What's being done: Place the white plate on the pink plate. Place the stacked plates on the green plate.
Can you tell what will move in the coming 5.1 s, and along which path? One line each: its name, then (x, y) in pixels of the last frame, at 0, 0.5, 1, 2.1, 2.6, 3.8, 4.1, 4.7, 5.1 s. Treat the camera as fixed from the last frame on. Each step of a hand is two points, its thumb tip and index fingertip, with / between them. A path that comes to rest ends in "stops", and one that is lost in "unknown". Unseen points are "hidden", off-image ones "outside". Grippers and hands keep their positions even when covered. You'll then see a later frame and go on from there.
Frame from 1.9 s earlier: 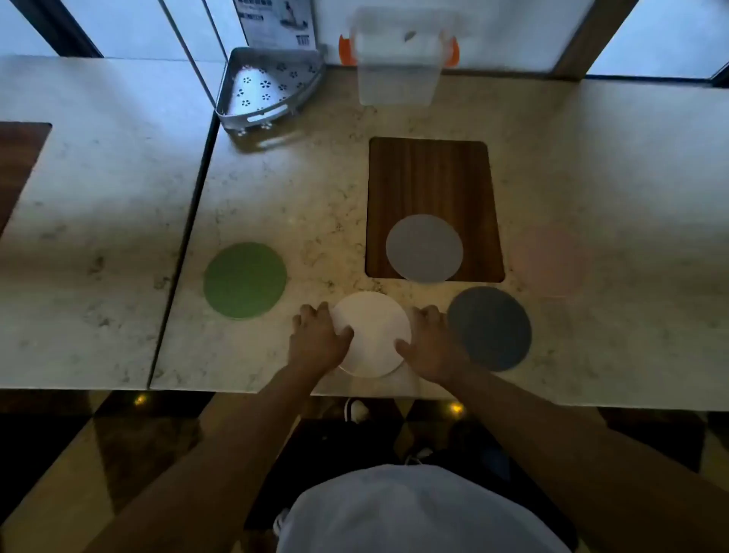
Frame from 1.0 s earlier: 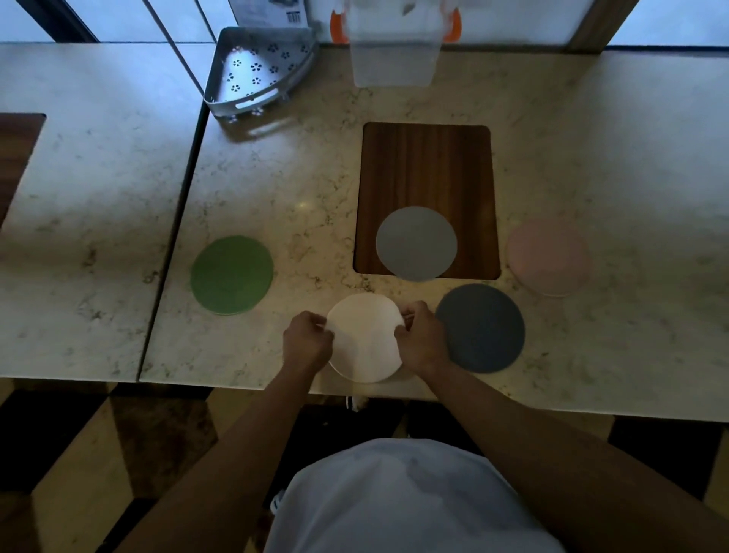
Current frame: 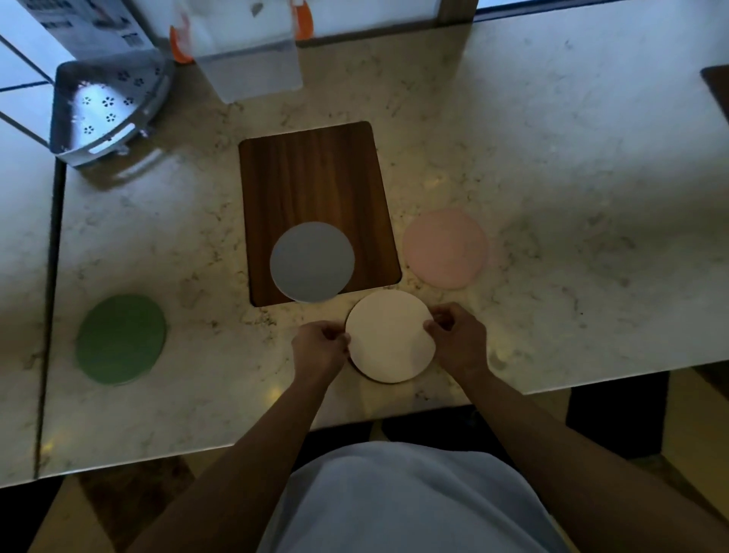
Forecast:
white round plate: (390, 335) (388, 337) (386, 337) (405, 319) (446, 253) (447, 247) (446, 247) (447, 247) (427, 251)
left hand: (345, 336)/(345, 327) (343, 335)/(342, 326) (345, 334)/(349, 331) (364, 313)/(361, 306) (406, 245)/(402, 242) (410, 239)/(403, 239) (409, 239)/(403, 238) (410, 242)/(407, 244) (390, 244)/(384, 237)
right hand: (426, 321)/(430, 313) (426, 322)/(429, 315) (429, 322)/(428, 324) (442, 304)/(446, 299) (484, 238)/(486, 232) (486, 228)/(484, 229) (485, 228)/(483, 229) (482, 233)/(479, 234) (462, 237)/(465, 234)

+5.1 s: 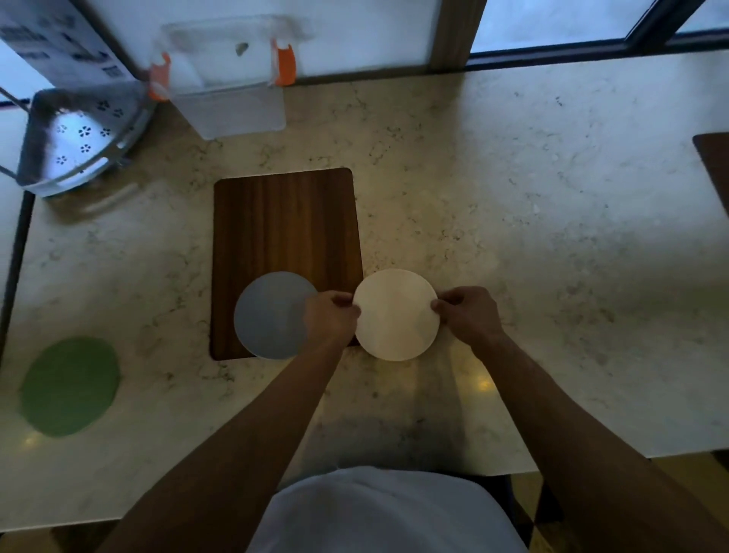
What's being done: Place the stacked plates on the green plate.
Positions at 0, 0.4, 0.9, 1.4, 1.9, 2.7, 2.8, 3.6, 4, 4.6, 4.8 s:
white round plate: (396, 315) (307, 322) (272, 314) (273, 313) (273, 314) (273, 314) (268, 318) (148, 383) (77, 394) (63, 388) (60, 388)
left hand: (357, 306)/(352, 297) (265, 314)/(257, 306) (230, 310)/(228, 302) (230, 307)/(227, 302) (227, 312)/(233, 313) (235, 312)/(238, 309) (229, 317)/(231, 315) (90, 394)/(101, 386) (25, 410)/(31, 393) (18, 398)/(21, 389) (15, 396)/(21, 389)
right hand: (433, 302)/(437, 297) (345, 305)/(353, 300) (309, 295)/(318, 288) (311, 294)/(316, 289) (313, 294)/(317, 295) (307, 295)/(316, 293) (302, 296)/(311, 293) (186, 352)/(199, 343) (112, 366)/(128, 356) (96, 362)/(113, 354) (92, 364)/(108, 359)

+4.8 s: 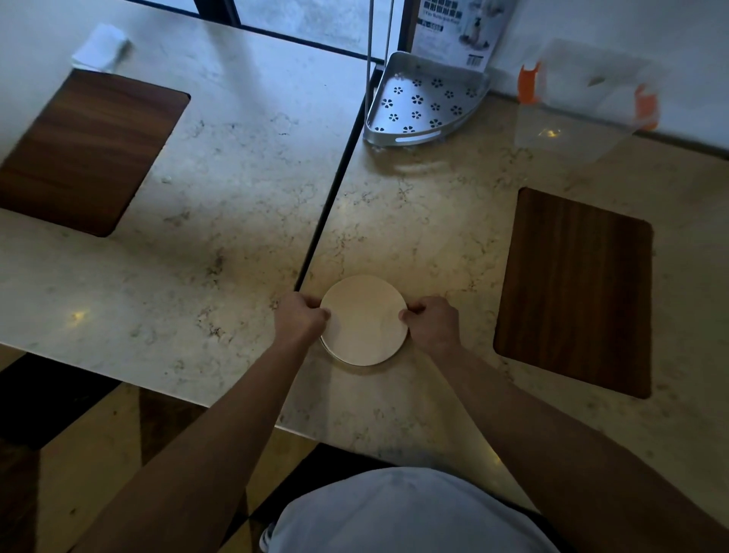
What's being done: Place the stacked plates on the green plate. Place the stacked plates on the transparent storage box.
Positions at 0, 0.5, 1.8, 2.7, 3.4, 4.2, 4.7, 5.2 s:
white round plate: (363, 320) (361, 320) (359, 321) (443, 294) (600, 159) (638, 40) (604, 72) (594, 78)
green round plate: hidden hidden hidden hidden hidden (644, 9) (610, 44) (601, 50)
left hand: (329, 312)/(327, 306) (324, 314)/(328, 312) (327, 311)/(326, 310) (419, 259)/(414, 265) (554, 133)/(548, 135) (589, 30)/(588, 27) (565, 58)/(565, 57) (562, 62)/(560, 56)
right hand: (402, 311)/(407, 311) (402, 311)/(406, 313) (402, 310)/(402, 308) (487, 288)/(487, 286) (644, 156)/(643, 158) (673, 49)/(675, 42) (633, 81)/(639, 76) (625, 84)/(632, 76)

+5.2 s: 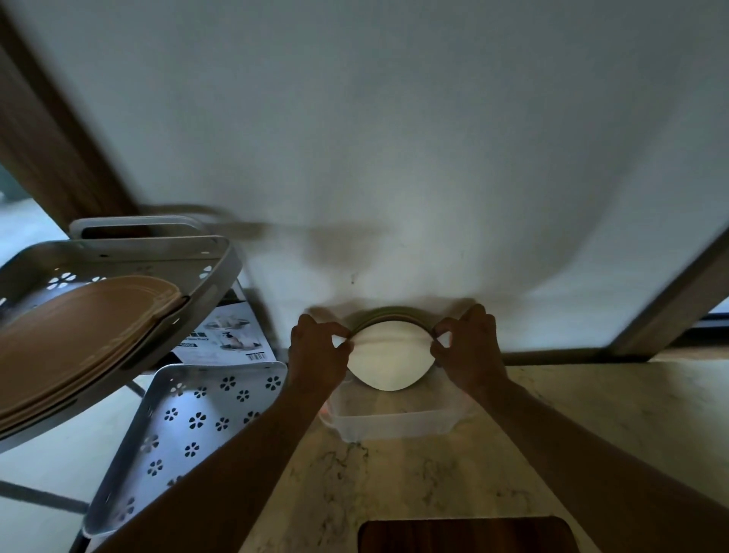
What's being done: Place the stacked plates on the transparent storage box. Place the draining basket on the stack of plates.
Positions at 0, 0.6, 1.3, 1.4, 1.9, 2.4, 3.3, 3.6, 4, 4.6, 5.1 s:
white round plate: (391, 355) (389, 357) (363, 402) stops
pink draining basket with tab: (75, 344) (75, 344) (75, 344) (75, 344) (67, 347) (92, 334) (88, 343) (81, 345) (26, 280) (266, 302) (387, 335)
left hand: (351, 339)/(348, 332) (343, 334)/(337, 332) (264, 389)/(257, 375) (204, 421)/(208, 404) outside outside/(14, 396) (1, 429)/(33, 423) outside/(14, 431) outside outside (285, 296)/(307, 301)
right hand: (433, 344)/(436, 331) (433, 340)/(441, 327) (338, 359)/(349, 350) (286, 374)/(301, 380) (32, 362)/(121, 397) (90, 337)/(129, 372) (104, 339)/(125, 386) (76, 354)/(129, 370) outside (138, 154)/(139, 162) (458, 277)/(440, 272)

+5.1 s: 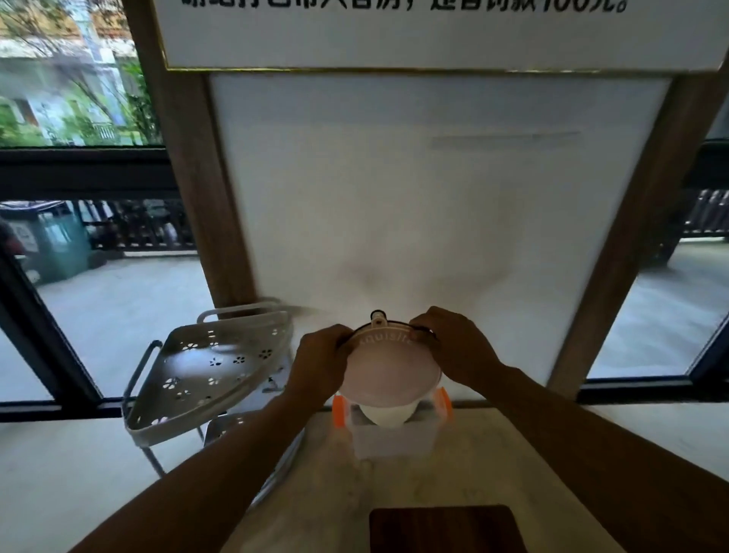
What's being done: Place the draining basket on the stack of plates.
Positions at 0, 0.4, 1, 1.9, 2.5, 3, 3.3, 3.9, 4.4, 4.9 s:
pink draining basket with tab: (388, 365) (387, 379) (389, 398) (390, 396) (391, 401) (389, 402) (391, 392) (389, 397) stops
left hand: (350, 337)/(357, 340) (355, 356)/(359, 360) (365, 371)/(367, 371) (370, 378)/(369, 371) (373, 380)/(373, 373) (373, 384)/(373, 374) (373, 378)/(371, 371) stops
right hand: (416, 329)/(410, 329) (408, 351)/(405, 352) (407, 367)/(407, 365) (406, 376)/(408, 368) (406, 386)/(409, 375) (406, 384)/(406, 374) stops

